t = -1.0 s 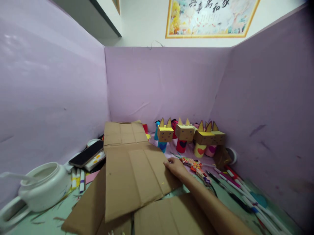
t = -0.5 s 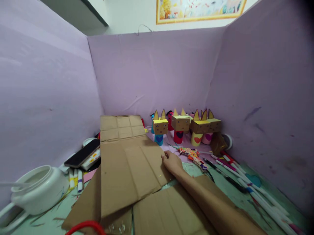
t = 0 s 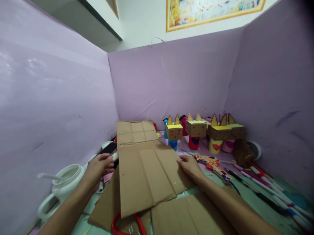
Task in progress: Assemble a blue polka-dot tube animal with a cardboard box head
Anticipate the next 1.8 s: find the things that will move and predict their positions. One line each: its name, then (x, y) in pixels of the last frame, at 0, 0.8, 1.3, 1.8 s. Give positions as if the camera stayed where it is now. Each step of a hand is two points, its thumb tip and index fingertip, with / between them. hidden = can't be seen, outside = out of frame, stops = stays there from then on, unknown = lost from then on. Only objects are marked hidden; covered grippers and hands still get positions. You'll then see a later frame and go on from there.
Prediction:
cardboard sheet with white side and red lettering: (145, 164) (138, 156) (149, 175) (155, 182)
left hand: (115, 159)/(112, 157) (118, 152)/(118, 142) (113, 148)/(115, 150) (118, 155)/(116, 150)
right hand: (178, 160)/(175, 160) (173, 155)/(168, 154) unknown

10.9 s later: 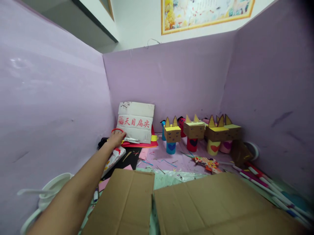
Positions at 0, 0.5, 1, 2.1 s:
red and yellow scissors: (125, 138) (123, 151) (122, 190) hidden
large brown cardboard sheet: (216, 208) (221, 226) outside outside
left hand: (125, 140)/(125, 135) (123, 155)/(121, 148) (121, 192)/(120, 189) unknown

